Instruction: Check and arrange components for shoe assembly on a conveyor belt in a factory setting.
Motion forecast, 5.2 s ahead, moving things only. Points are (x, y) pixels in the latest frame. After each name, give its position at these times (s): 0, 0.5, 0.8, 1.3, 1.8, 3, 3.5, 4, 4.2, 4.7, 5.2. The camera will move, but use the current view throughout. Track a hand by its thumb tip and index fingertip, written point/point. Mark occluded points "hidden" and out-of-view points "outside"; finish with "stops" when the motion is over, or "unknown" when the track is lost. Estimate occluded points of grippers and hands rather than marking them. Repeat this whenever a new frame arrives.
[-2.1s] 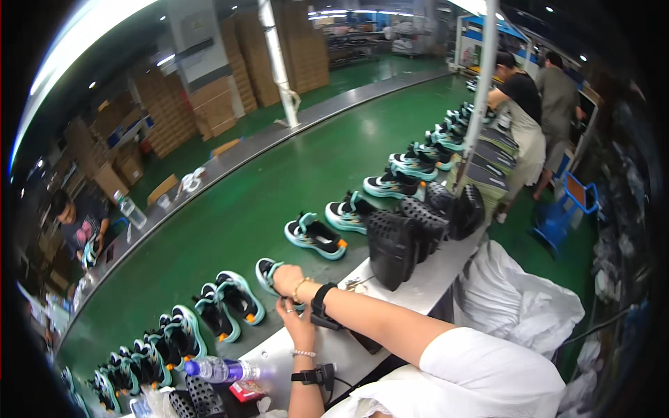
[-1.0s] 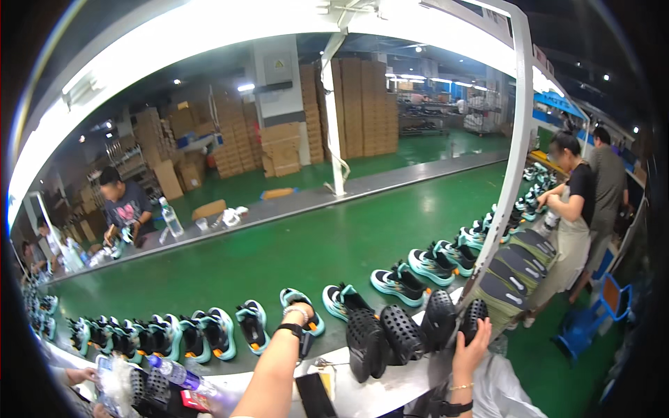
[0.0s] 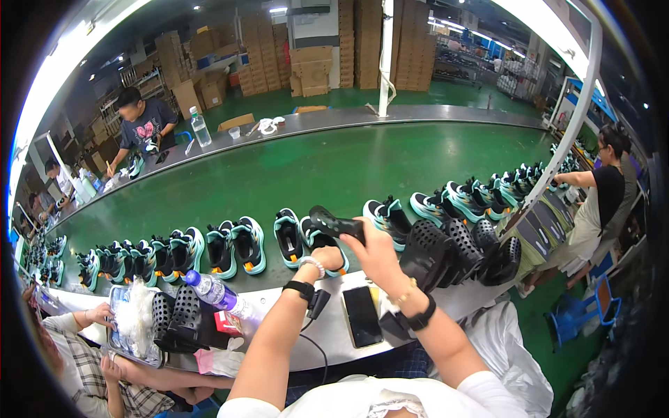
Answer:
black and mint sneaker: (324, 246) (310, 243) (314, 246) (311, 243) (310, 246) (303, 244) (273, 247) stops
black and mint sneaker: (388, 222) (388, 222) (388, 222) (388, 222) (388, 222) (388, 222) (355, 230) (348, 239) (317, 231) (334, 244) (333, 238)
black perforated insole: (337, 225) (314, 241) hidden hidden hidden hidden hidden hidden hidden hidden hidden
black perforated insole: hidden hidden hidden hidden hidden (496, 242) (496, 242) (496, 242) (496, 242) (486, 246) (505, 213)
left hand: (333, 262)/(331, 264) (317, 276)/(321, 263) (318, 281)/(321, 267) (324, 272)/(319, 263) (325, 268)/(319, 255) (307, 263)/(299, 248) (366, 224)/(363, 223) (354, 235)/(351, 234) (320, 225)/(318, 222) (341, 258)/(336, 260) (353, 254)/(347, 253)
right hand: (345, 238)/(356, 226) (312, 249)/(318, 237) (317, 252)/(320, 250) (313, 247)/(317, 244) unknown

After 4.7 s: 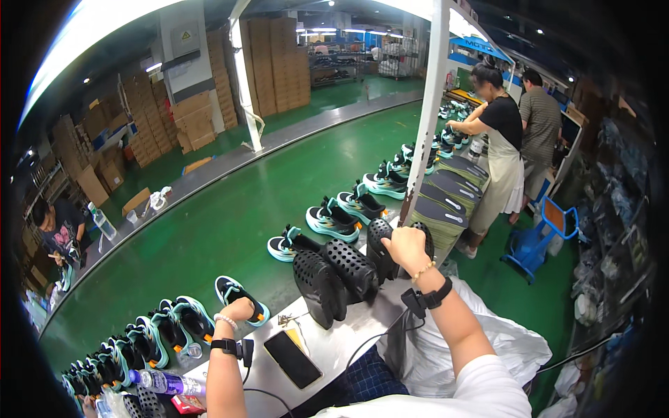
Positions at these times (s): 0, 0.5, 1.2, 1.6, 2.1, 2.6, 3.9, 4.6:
black and mint sneaker: (240, 300) (229, 299) (225, 303) (226, 305) (213, 302) stops
black and mint sneaker: (293, 247) (293, 247) (293, 247) (293, 247) (293, 247) (263, 260) (242, 297) (230, 302)
black perforated insole: (382, 246) (382, 209) (226, 299) hidden hidden hidden hidden hidden
black perforated insole: (422, 239) (422, 239) (422, 239) (422, 239) (422, 239) (412, 245) (429, 247) (221, 310)
left hand: (251, 311)/(249, 314) (252, 307)/(248, 307) (245, 334)/(238, 316) (240, 337)/(233, 320) (218, 311)/(215, 298) (277, 276)/(278, 266) (244, 308)/(243, 307) (231, 328)/(232, 317)
right hand: (381, 241)/(397, 241) (380, 215)/(405, 218) (226, 303)/(232, 303) (222, 302)/(225, 302) (286, 300)/(286, 294) (400, 258)/(419, 243) (424, 271)/(434, 253) (223, 310)/(230, 296)

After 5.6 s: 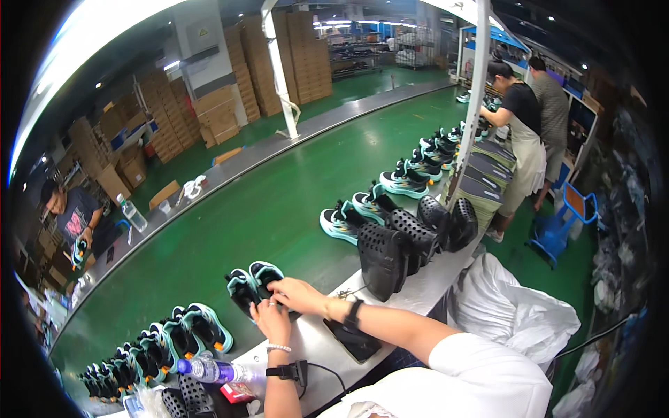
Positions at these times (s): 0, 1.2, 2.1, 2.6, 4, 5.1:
black and mint sneaker: (271, 284) (229, 309) stops
black and mint sneaker: (346, 224) (338, 224) (295, 276) (296, 271) (269, 276) (266, 289)
black and mint sneaker: (374, 206) (378, 206) (316, 260) (316, 260) (316, 260) (320, 266)
black perforated insole: (434, 218) (434, 218) (442, 214) (306, 270) hidden hidden
left hand: (284, 305)/(275, 298) (378, 237)/(366, 225) (313, 297)/(302, 291) (293, 260)/(282, 254) (267, 278)/(269, 282) (313, 280)/(301, 275)
right hand: (273, 295)/(272, 289) (381, 319)/(387, 320) (438, 213)/(456, 212) (310, 279)/(327, 265) (275, 289)/(280, 286) (463, 234)/(480, 218)

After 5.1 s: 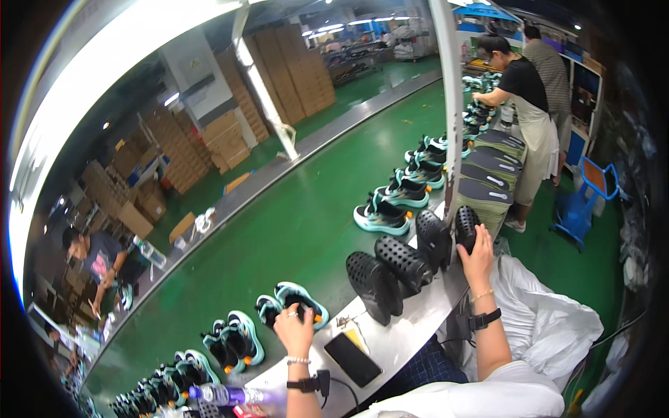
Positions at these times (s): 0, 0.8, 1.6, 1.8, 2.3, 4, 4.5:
black and mint sneaker: (272, 312) (272, 312) (272, 312) (272, 312) (272, 312) (255, 335) (251, 338)
black and mint sneaker: (302, 304) (275, 319) (270, 323) (268, 325) (269, 319) (259, 333) (249, 336)
black perforated insole: (467, 230) (288, 315) (281, 315) (283, 315) hidden hidden hidden
left hand: (307, 312)/(296, 307) (315, 327)/(306, 330) (308, 327)/(300, 325) (305, 329)/(298, 327) (300, 336)/(300, 340) (272, 326)/(246, 314) (277, 370)/(264, 364)
right hand: (460, 246)/(478, 226) (292, 328)/(297, 307) (277, 316)/(290, 302) (284, 323)/(294, 309) (279, 312)/(282, 314) (291, 357)/(281, 344) (298, 362)/(286, 352)

